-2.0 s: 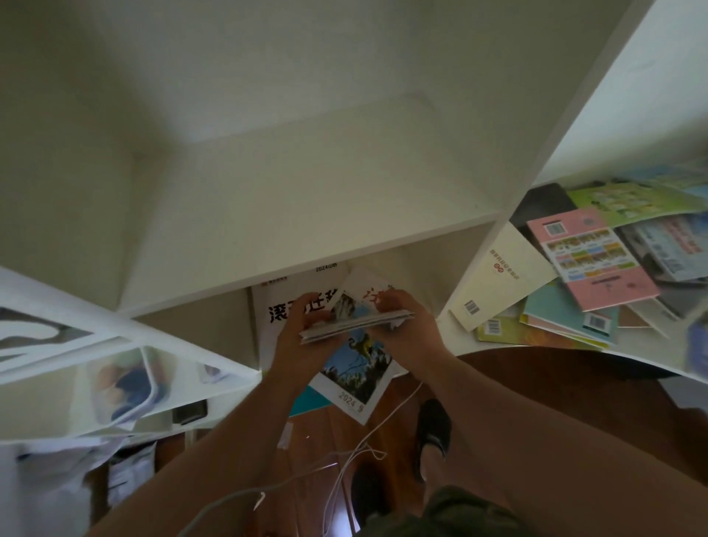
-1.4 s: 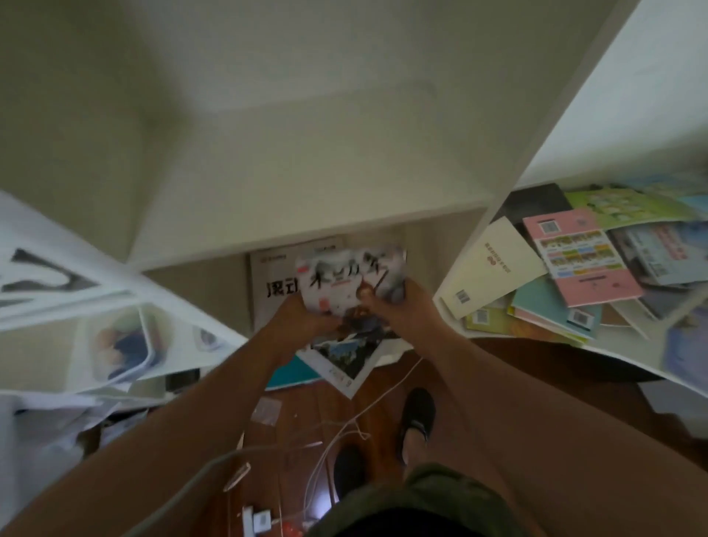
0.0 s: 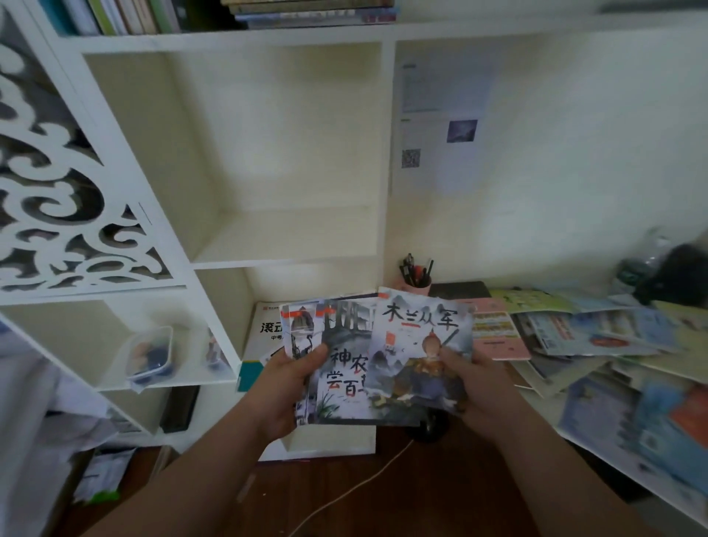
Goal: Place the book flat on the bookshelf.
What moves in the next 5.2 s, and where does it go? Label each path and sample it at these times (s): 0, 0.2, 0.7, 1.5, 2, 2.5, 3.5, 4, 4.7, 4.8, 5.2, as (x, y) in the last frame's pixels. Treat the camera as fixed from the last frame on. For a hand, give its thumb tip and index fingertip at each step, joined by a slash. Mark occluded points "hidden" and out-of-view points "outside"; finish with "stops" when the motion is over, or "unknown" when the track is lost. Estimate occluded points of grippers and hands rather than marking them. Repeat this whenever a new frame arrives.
stack of thin Mulan picture books: (382, 360) (376, 360) (389, 354) (386, 368) (403, 345) (394, 378) (408, 365) (408, 364) (410, 309) (396, 276) (296, 211)
left hand: (326, 352)/(335, 348) (330, 343)/(343, 340) (340, 348)/(343, 340) (346, 364)/(348, 346) (307, 349)/(310, 333) (345, 347)/(353, 335) (361, 356)/(359, 347) (350, 351)/(347, 345) (389, 330)/(389, 294) (367, 296)/(376, 268) (295, 213)/(269, 185)
right hand: (436, 352)/(429, 346) (421, 364)/(417, 361) (459, 357)/(449, 343) (439, 366)/(428, 351) (518, 352)/(510, 338) (447, 382)/(434, 370) (471, 370)/(462, 358) (469, 376)/(460, 360) (424, 329)/(432, 293) (415, 290)/(430, 259) (297, 203)/(313, 178)

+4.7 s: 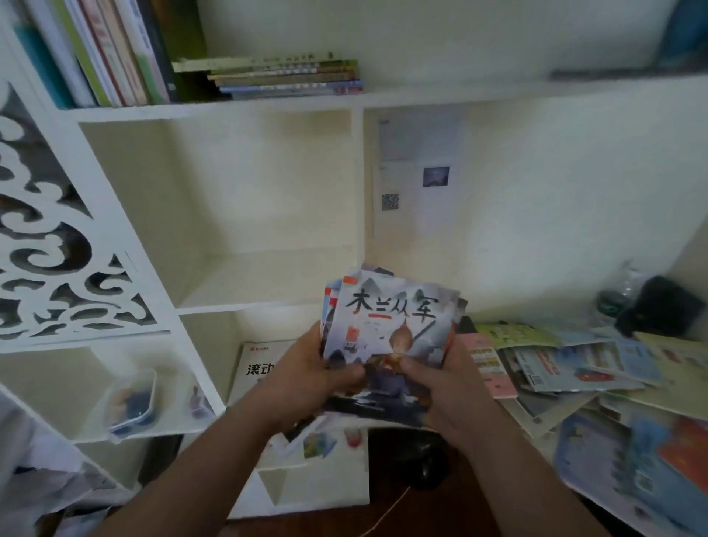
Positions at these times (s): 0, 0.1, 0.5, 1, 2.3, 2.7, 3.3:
stack of thin Mulan picture books: (389, 345) (374, 314) (280, 252) (414, 145) (611, 81) (632, 77) hidden
Reader magazine with bird cover: (304, 426) (304, 426) (304, 426) (304, 426) (304, 426) (304, 426) (307, 360)
left hand: (364, 371)/(363, 334) (341, 337)/(350, 310) (277, 255)/(252, 229) (361, 143)/(332, 75) (623, 46)/(610, 36) unknown
right hand: (400, 368)/(408, 331) (389, 330)/(402, 299) (278, 246)/(294, 222) (417, 153)/(433, 96) (683, 36)/(680, 64) unknown

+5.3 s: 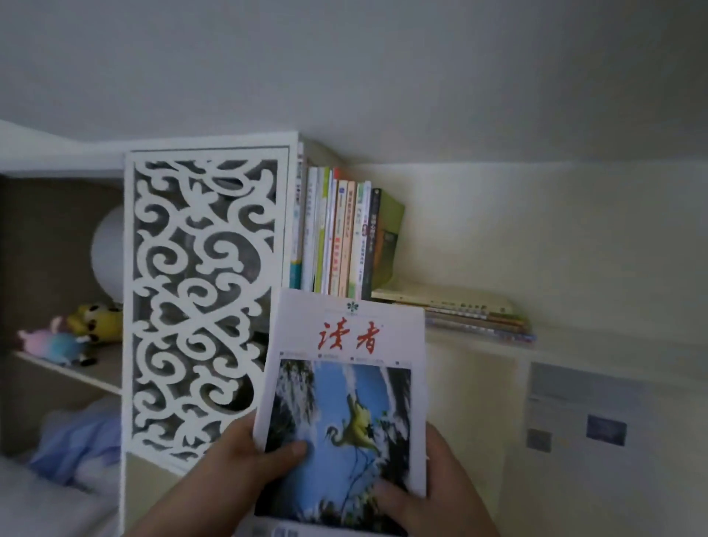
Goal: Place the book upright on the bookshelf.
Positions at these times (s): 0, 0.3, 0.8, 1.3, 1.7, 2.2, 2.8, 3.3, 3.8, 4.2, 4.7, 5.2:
Reader magazine with bird cover: (341, 415) (243, 299) (237, 251) (251, 242) (241, 228) (317, 215) (347, 213) (338, 237) (330, 262) stops
row of assorted books: (354, 238) (354, 238) (358, 250) (368, 254) (391, 252) (390, 249) (388, 248) (376, 246) (350, 242) (347, 297) hidden hidden
left hand: (311, 451)/(315, 421) (219, 319)/(215, 311) (220, 262)/(213, 258) (240, 256)/(233, 252) (230, 243)/(228, 234) (282, 234)/(277, 182) (339, 243)/(326, 186) (329, 265)/(328, 227) (318, 277)/(308, 244) (314, 434)/(319, 418) outside outside
right hand: (360, 472)/(385, 409) (360, 300)/(370, 250) (304, 247)/(356, 190) (323, 250)/(372, 190) (350, 253)/(397, 192) (351, 254)/(400, 193) (353, 250)/(402, 194) (341, 252)/(386, 194) (316, 249)/(356, 197) (366, 394)/(360, 360) outside outside

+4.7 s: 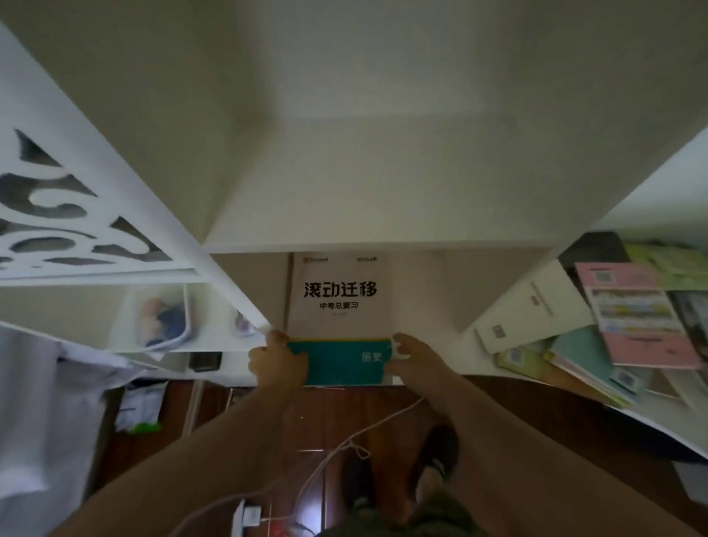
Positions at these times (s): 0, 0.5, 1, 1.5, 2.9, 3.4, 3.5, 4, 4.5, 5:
white and teal history textbook: (341, 317) (357, 327) (363, 350) (374, 362) hidden hidden hidden hidden hidden hidden
left hand: (300, 352)/(288, 343) (337, 376)/(333, 356) (329, 414)/(327, 367) (336, 447)/(339, 383) unknown
right hand: (385, 367)/(385, 344) (394, 353)/(403, 350) (391, 374)/(389, 385) (400, 381)/(411, 345) unknown

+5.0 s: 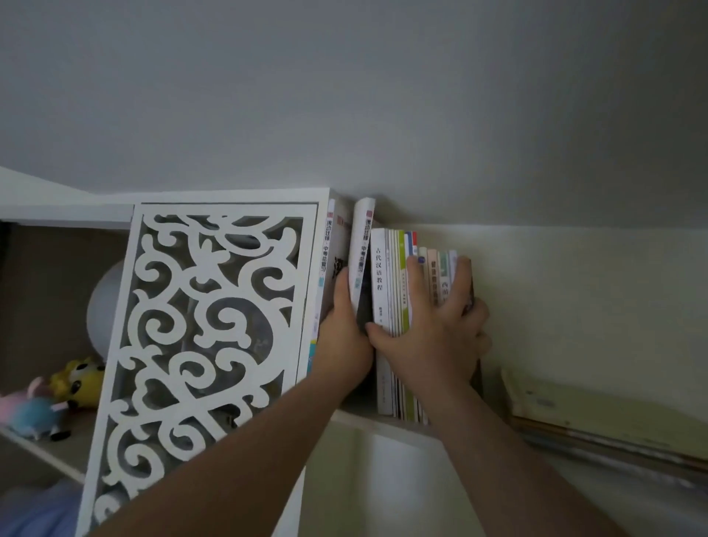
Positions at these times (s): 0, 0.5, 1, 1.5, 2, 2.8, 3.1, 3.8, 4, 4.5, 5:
Reader magazine with bird cover: (394, 299) (365, 297) (364, 274) (364, 274) (364, 274) (364, 274) (364, 274) (364, 274) (364, 274) hidden hidden
white and teal history textbook: (361, 282) (338, 301) (335, 289) (335, 289) (335, 289) (335, 289) (335, 289) (335, 289) (335, 289) hidden hidden
row of assorted books: (420, 327) (395, 323) (401, 327) (403, 330) (403, 330) (403, 330) (403, 330) (403, 330) (403, 330) (403, 330) hidden
bundle of thin books with yellow cover: (608, 430) (608, 430) (608, 430) (631, 447) (642, 415) (486, 357) (474, 360) (465, 354) (465, 350) (475, 365) hidden
left hand: (379, 315)/(346, 264) (326, 340)/(324, 290) (355, 303)/(345, 257) (621, 481)/(619, 396) (598, 452)/(616, 354) (470, 293)/(479, 291) (490, 297)/(465, 272) (474, 318)/(465, 261) (476, 363)/(463, 296) outside outside
right hand: (367, 326)/(417, 258) (350, 331)/(398, 266) (439, 353)/(445, 288) (681, 420)/outside (657, 364)/(664, 367) (448, 385)/(467, 312) (458, 395)/(483, 333) (461, 391)/(485, 338) (465, 394)/(490, 361) outside/(667, 536) unknown

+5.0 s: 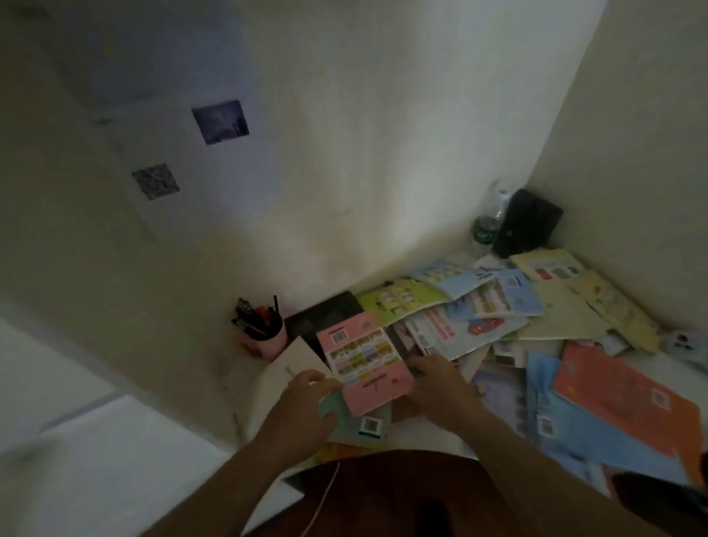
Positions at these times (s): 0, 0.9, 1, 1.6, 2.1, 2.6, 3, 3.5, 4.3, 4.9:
pink storybook: (365, 362) (379, 324) (383, 317) (378, 330) (390, 342) (424, 328) (417, 344) (406, 323) (362, 315) (333, 339)
light blue book with oval title: (451, 278) (451, 278) (451, 278) (451, 278) (451, 278) (451, 278) (450, 273) (446, 291) (398, 331) (377, 356)
blue book with thumbnail grid: (500, 297) (500, 297) (500, 297) (500, 297) (500, 297) (500, 297) (500, 297) (500, 297) (500, 297) (483, 276)
left hand: (334, 410)/(342, 380) (334, 308)/(360, 327) (359, 315)/(363, 336) (376, 350)/(361, 335) (388, 369)/(369, 345) (415, 346)/(405, 327) (411, 360)/(401, 344) (406, 342)/(391, 324) (396, 348)/(376, 335) (377, 373)/(355, 359)
right hand: (410, 386)/(400, 374) (404, 327)/(400, 325) (405, 321)/(397, 318) (400, 337)/(390, 329) (415, 334)/(406, 331) (460, 300)/(451, 289) (461, 298)/(455, 276) (463, 316)/(461, 309) (446, 334)/(442, 332) (482, 293)/(468, 285)

